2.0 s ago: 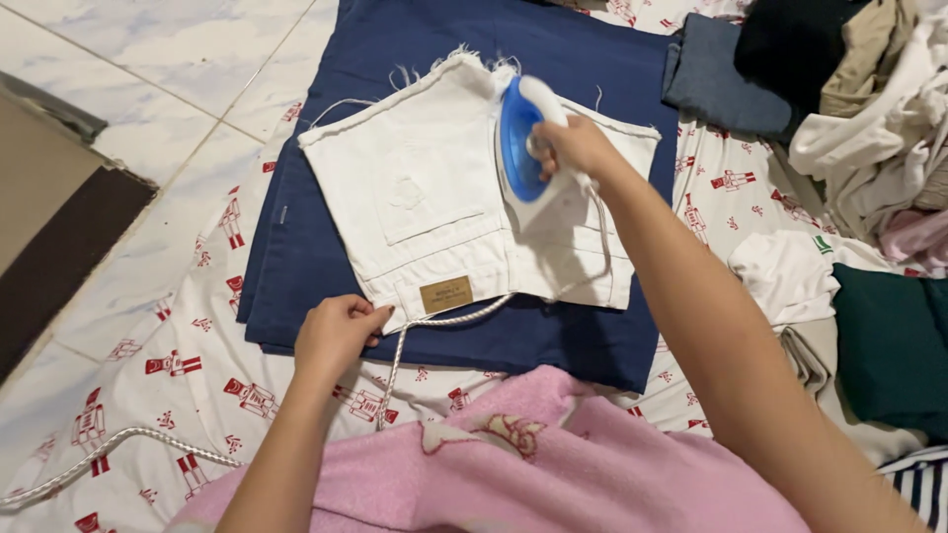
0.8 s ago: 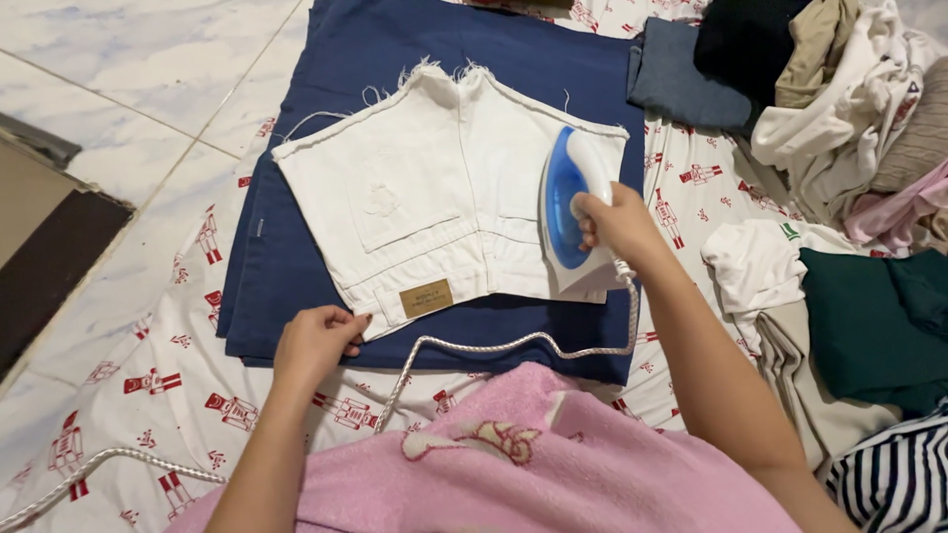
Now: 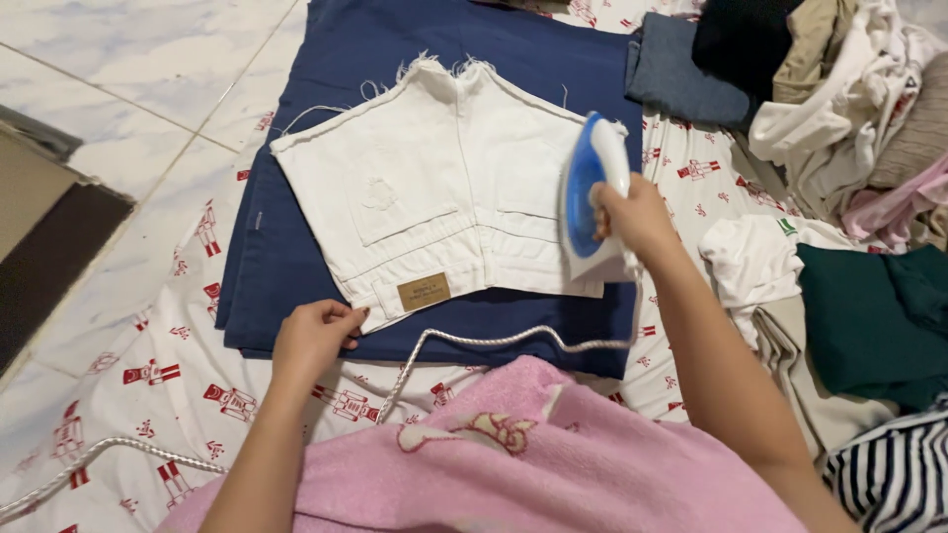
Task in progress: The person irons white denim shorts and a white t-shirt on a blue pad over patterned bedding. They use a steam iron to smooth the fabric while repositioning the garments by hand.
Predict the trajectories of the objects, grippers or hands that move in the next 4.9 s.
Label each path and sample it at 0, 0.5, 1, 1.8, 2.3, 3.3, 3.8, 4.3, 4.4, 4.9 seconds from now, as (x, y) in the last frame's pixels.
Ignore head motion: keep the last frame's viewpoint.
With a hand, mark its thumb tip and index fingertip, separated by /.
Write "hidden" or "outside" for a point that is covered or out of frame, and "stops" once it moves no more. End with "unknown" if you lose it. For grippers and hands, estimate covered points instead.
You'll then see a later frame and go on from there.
blue and white steam iron: (595, 192) (499, 219) (164, 293) (164, 360) stops
white denim shorts: (452, 195) (453, 194) (453, 194) (453, 194) (457, 192) (486, 243) (496, 244) (569, 214) (577, 227) (568, 219)
left hand: (364, 312)/(354, 324) (409, 292)/(413, 288) (245, 290)/(187, 298) (419, 336)/(396, 289) (385, 301)/(386, 276) (357, 133)/(312, 133) (388, 226)/(367, 215) (603, 166)/(571, 103) (603, 168)/(582, 108) (560, 211)/(554, 165)
right hand: (597, 192)/(599, 198) (504, 261)/(516, 248) (432, 288)/(432, 263) (568, 311)/(541, 259) (620, 248)/(604, 240) (598, 132)/(607, 103) (491, 206)/(477, 167) (611, 163)/(560, 172) (650, 175)/(587, 195) (640, 193)/(657, 193)

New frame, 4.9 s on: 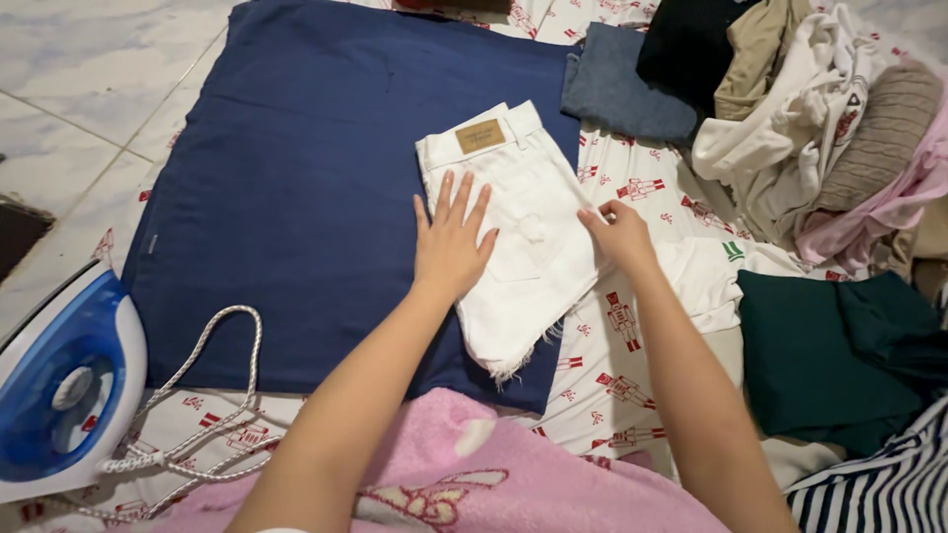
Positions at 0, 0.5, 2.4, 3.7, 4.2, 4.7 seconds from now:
white denim shorts: (511, 237) (520, 252) outside outside stops
white t-shirt with green logo: (701, 278) (701, 278) (701, 278) (701, 278) (692, 246) (942, 171)
left hand: (496, 231)/(487, 183) (483, 186)/(460, 176) (515, 204)/(511, 163) (546, 290)/(547, 245) (551, 292)/(555, 246) (672, 306)/(643, 181)
right hand: (585, 210)/(604, 209) (504, 246)/(507, 193) outside (691, 212)/(726, 188) (641, 274)/(677, 243) outside

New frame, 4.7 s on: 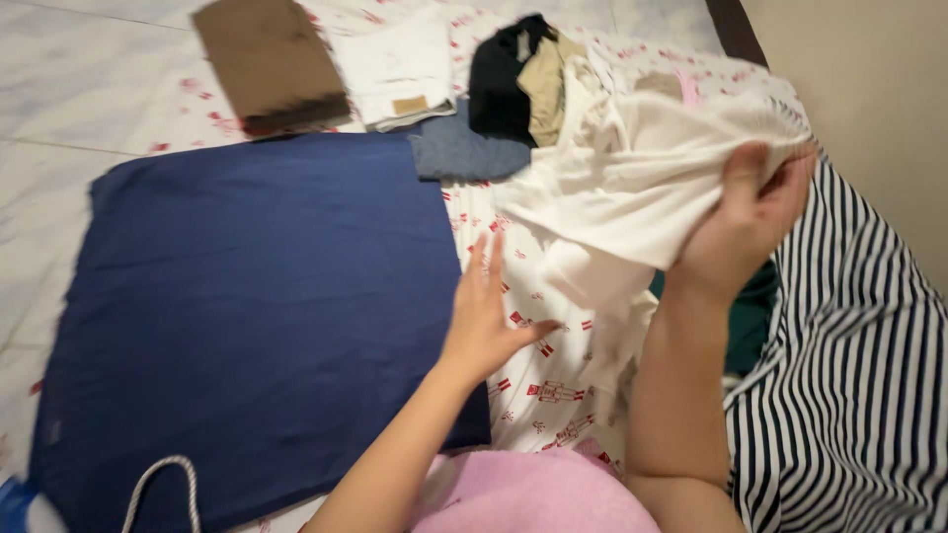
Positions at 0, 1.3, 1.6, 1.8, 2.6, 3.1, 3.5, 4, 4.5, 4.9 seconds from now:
white t-shirt with green logo: (652, 185) (188, 307) (198, 314) (206, 325) (230, 395) (262, 310) (250, 302) (297, 290) (362, 301) (322, 307)
left hand: (550, 323)/(493, 236) outside (252, 313)/(226, 311) (185, 282)/(172, 281) (192, 352)/(142, 340) (48, 415)/(15, 411) (171, 391)/(122, 422) (159, 396)/(53, 467) (126, 348)/(138, 339) outside/(36, 328)
right hand: (748, 142)/(750, 131) (313, 287)/(332, 256) (304, 336)/(304, 341) (309, 369)/(299, 347) (358, 289)/(377, 309) (436, 178)/(454, 160) (409, 294)/(421, 296) (576, 161)/(543, 149) (651, 155)/(621, 141) (577, 176)/(544, 175)

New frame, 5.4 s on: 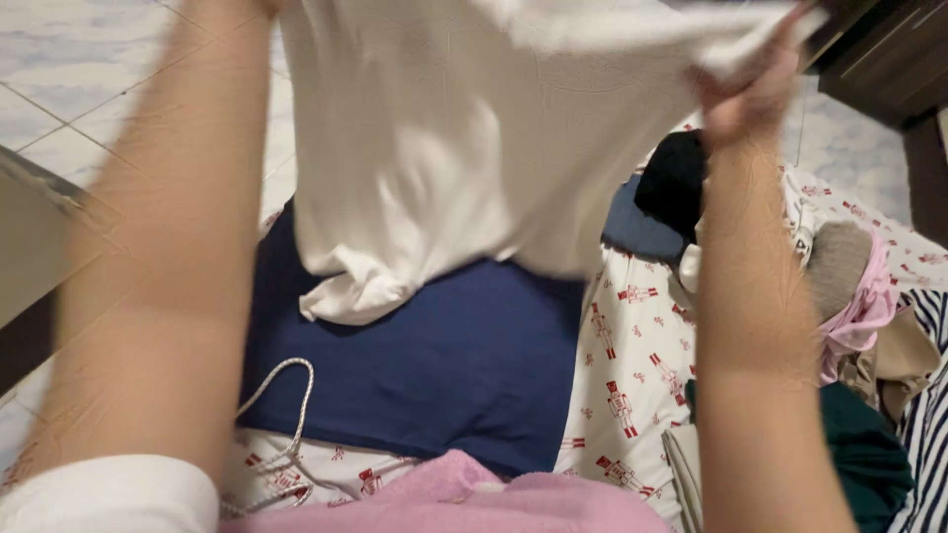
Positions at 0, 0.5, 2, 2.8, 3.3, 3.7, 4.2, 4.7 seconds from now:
white t-shirt with green logo: (474, 133) (463, 88) (437, 229) (436, 207) (414, 219) stops
right hand: (790, 34)/(750, 22) (730, 168)/(708, 158) (580, 336)/(583, 337) (554, 340)/(554, 312) (494, 298)/(498, 270) (488, 292)/(501, 261) (536, 290)/(565, 268) (537, 265)/(547, 242)

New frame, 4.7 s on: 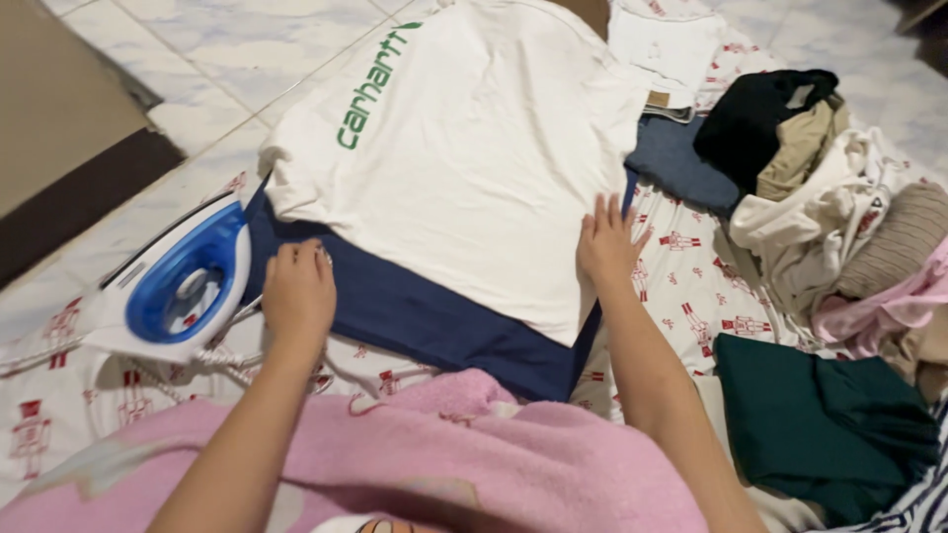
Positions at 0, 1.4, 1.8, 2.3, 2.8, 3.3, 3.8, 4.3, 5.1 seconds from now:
blue and white steam iron: (178, 281) (360, 178) (503, 181) (505, 194) (490, 209) (473, 226) (476, 228) (478, 228) (471, 242)
left hand: (323, 253)/(320, 245) (362, 176)/(352, 181) (515, 154)/(500, 175) (514, 214)/(477, 179) (520, 364)/(532, 343) (468, 248)/(468, 221) (473, 243)/(479, 218) (471, 241)/(477, 222) (404, 231)/(380, 193)
right hand: (584, 219)/(597, 196) (577, 245)/(573, 237) (523, 281)/(511, 274) (507, 355)/(475, 348) (501, 194)/(497, 214) (492, 217)/(492, 238) (491, 216)/(490, 237) (491, 218)/(489, 239) (475, 224)/(478, 240)

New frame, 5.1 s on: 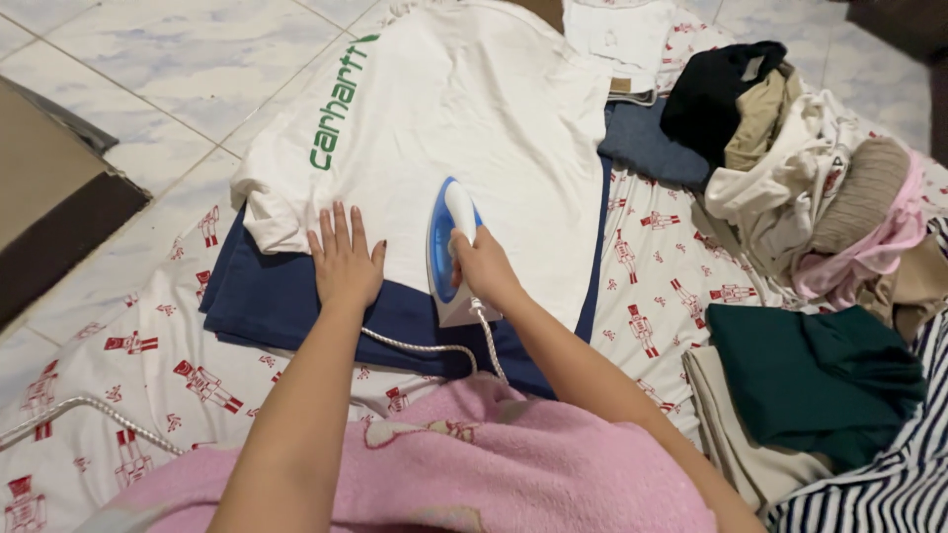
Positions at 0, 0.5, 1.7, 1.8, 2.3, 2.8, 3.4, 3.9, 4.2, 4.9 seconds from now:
blue and white steam iron: (453, 249) (502, 255) (564, 264) (572, 276) (468, 258) (542, 257) (593, 256) (398, 214) (392, 227) (418, 209)
left hand: (382, 244)/(353, 208) (385, 248)/(356, 211) (383, 252)/(354, 216) (383, 252)/(357, 215) (385, 253)/(365, 216) (382, 253)/(362, 217) (361, 252)/(341, 220) (332, 261)/(305, 229) (325, 263)/(314, 227) (348, 247)/(312, 220)
right hand: (455, 229)/(459, 245) (502, 234)/(506, 251) (576, 242)/(571, 260) (585, 251)/(580, 268) (470, 245)/(476, 254) (548, 239)/(545, 255) (593, 232)/(589, 249) (393, 199)/(400, 215) (386, 205)/(392, 221) (413, 196)/(424, 213)

